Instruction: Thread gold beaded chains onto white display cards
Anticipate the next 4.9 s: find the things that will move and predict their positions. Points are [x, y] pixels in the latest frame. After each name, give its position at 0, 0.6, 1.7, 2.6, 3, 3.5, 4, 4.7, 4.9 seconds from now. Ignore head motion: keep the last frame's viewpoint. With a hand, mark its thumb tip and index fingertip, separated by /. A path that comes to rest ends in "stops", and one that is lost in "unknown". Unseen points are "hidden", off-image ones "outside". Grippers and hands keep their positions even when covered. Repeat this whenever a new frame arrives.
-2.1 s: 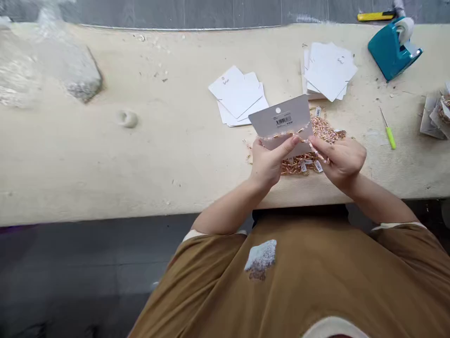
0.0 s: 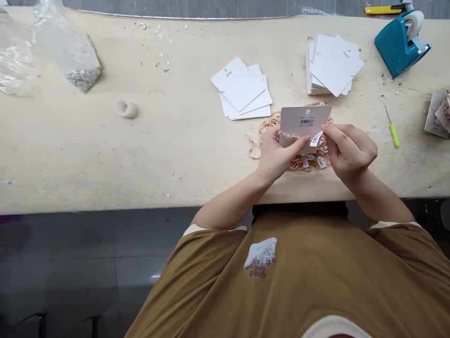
white display card: [305, 126] [306, 124] [305, 125] [295, 124] [297, 128] [296, 124] [302, 129] [292, 120] [295, 123]
gold beaded chain: [309, 137] [308, 135] [307, 134] [306, 129] [308, 131] [307, 127] [309, 137] [304, 128] [305, 129]
left hand: [314, 134]/[304, 129] [315, 134]/[305, 131] [300, 128]/[305, 124] [309, 128]/[305, 120] [309, 128]/[304, 123] [306, 126]/[302, 118] [315, 138]/[312, 124] [303, 122]/[300, 116] [305, 124]/[301, 117]
right hand: [331, 135]/[320, 127] [319, 139]/[309, 130] [308, 156]/[305, 140] [305, 150]/[305, 144] [315, 149]/[310, 152] [332, 140]/[329, 135] [314, 139]/[308, 131] [306, 144]/[309, 140] [316, 135]/[320, 128]

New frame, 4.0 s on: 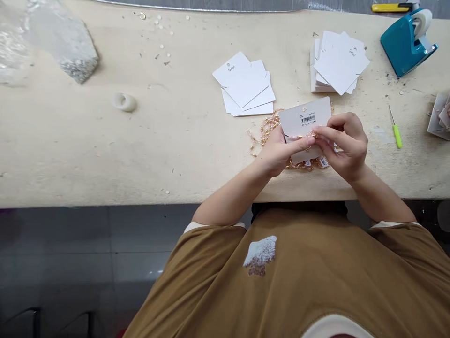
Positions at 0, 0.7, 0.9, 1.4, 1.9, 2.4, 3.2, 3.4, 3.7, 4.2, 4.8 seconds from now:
white display card: [306, 127] [296, 118] [299, 121] [298, 121] [301, 122] [304, 126] [304, 130] [304, 130] [305, 132] [299, 128] [298, 127]
gold beaded chain: [313, 135] [308, 126] [309, 128] [310, 127] [313, 129] [313, 133] [312, 136] [311, 136] [311, 138] [308, 136] [309, 135]
left hand: [320, 137]/[316, 122] [308, 120]/[304, 113] [310, 122]/[305, 115] [312, 125]/[307, 115] [314, 127]/[309, 117] [317, 131]/[313, 119] [319, 130]/[313, 119] [318, 130]/[312, 119] [321, 133]/[315, 119] [315, 127]/[306, 118] [317, 129]/[307, 119]
right hand: [318, 138]/[312, 129] [309, 142]/[313, 138] [319, 134]/[324, 127] [306, 146]/[310, 139] [310, 140]/[322, 122] [317, 140]/[319, 141] [315, 141]/[321, 124] [307, 146]/[309, 128] [310, 145]/[309, 135] [317, 139]/[323, 140] [307, 146]/[316, 135]

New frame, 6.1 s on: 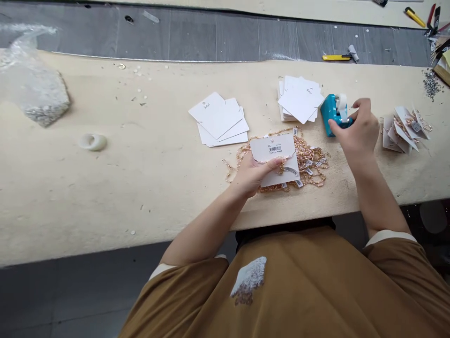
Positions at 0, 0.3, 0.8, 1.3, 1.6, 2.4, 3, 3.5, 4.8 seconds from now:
strip of clear tape: hidden hidden [341, 122] [345, 129] [339, 137] [338, 141] [340, 141] [340, 148] [339, 151]
right hand: [331, 125]/[347, 109] [338, 123]/[342, 128] [341, 127]/[341, 129] [347, 135]/[345, 138] [339, 147]/[338, 151] [340, 134]/[339, 138] [341, 142]/[339, 146] [340, 141]/[343, 143] [338, 148]/[343, 145]

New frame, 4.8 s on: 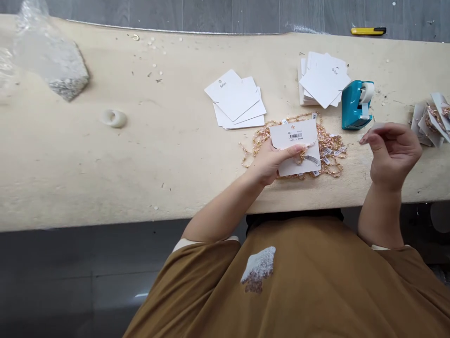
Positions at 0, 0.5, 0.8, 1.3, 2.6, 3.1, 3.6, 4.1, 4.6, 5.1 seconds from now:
gold beaded chain: [302, 154] [301, 155] [300, 159] [300, 161] [301, 152] [301, 149] [303, 145] [304, 143] [306, 145] [308, 147]
strip of clear tape: [366, 139] [321, 140] [304, 154] [295, 157] [300, 151] [300, 151] [302, 149] [302, 148] hidden hidden
left hand: [308, 145]/[298, 136] [309, 145]/[300, 126] [310, 148]/[306, 140] [314, 152]/[302, 149] [307, 144]/[302, 133] [306, 143]/[302, 136] [298, 149]/[300, 135] [310, 152]/[307, 134] [310, 152]/[311, 138] [308, 151]/[312, 140]
right hand: [366, 135]/[371, 131] [324, 153]/[320, 140] [310, 158]/[298, 156] [307, 158]/[293, 160] [302, 151]/[302, 136] [299, 150]/[300, 137] [306, 145]/[306, 135] [305, 145]/[305, 132] [299, 151]/[304, 132] [299, 158]/[304, 132]

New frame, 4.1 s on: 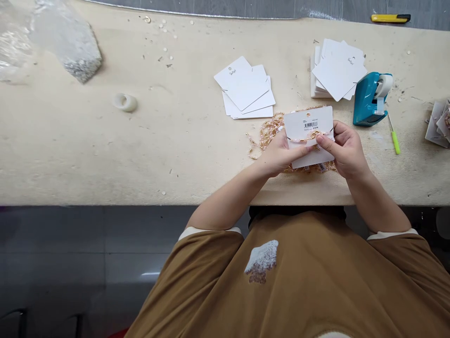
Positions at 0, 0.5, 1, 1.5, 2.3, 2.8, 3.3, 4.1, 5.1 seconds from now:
white display card: [309, 135] [311, 136] [312, 137] [314, 139] [312, 137] [309, 135] [312, 137] [313, 132] [324, 154]
gold beaded chain: [314, 136] [316, 139] [318, 140] [317, 141] [314, 140] [315, 137] [316, 140] [316, 137] [320, 149]
left hand: [320, 145]/[317, 128] [320, 145]/[321, 132] [318, 144]/[322, 134] [316, 147]/[319, 140] [308, 140]/[308, 129] [314, 135]/[315, 127] [314, 139]/[315, 130] [313, 133]/[311, 128] [312, 143]/[320, 128]
right hand: [315, 138]/[315, 126] [309, 144]/[314, 126] [309, 151]/[314, 125] [311, 145]/[315, 125] [318, 138]/[317, 121] [323, 146]/[329, 111] [321, 142]/[339, 127] [323, 138]/[338, 119] [342, 143]/[336, 139]

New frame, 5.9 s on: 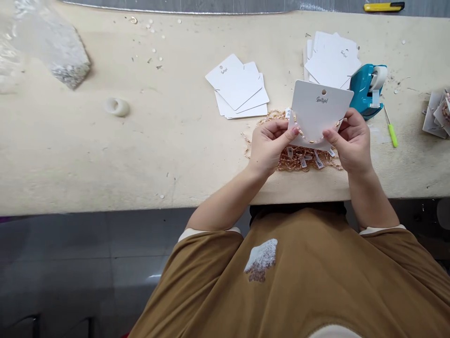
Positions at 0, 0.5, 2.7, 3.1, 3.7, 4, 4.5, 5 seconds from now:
white display card: [233, 82] [233, 82] [204, 51] [226, 62] [296, 99] [315, 127] [250, 81] [237, 79]
gold beaded chain: hidden hidden hidden hidden [378, 79] [329, 74] [291, 105] [286, 97]
left hand: [305, 126]/[297, 129] [310, 132]/[304, 128] [208, 71]/[196, 74] [216, 75]/[214, 68] [298, 118]/[298, 93] [314, 137]/[311, 125] [252, 93]/[248, 92] [232, 83]/[233, 85]
right hand: [327, 131]/[331, 118] [316, 137]/[326, 116] unknown

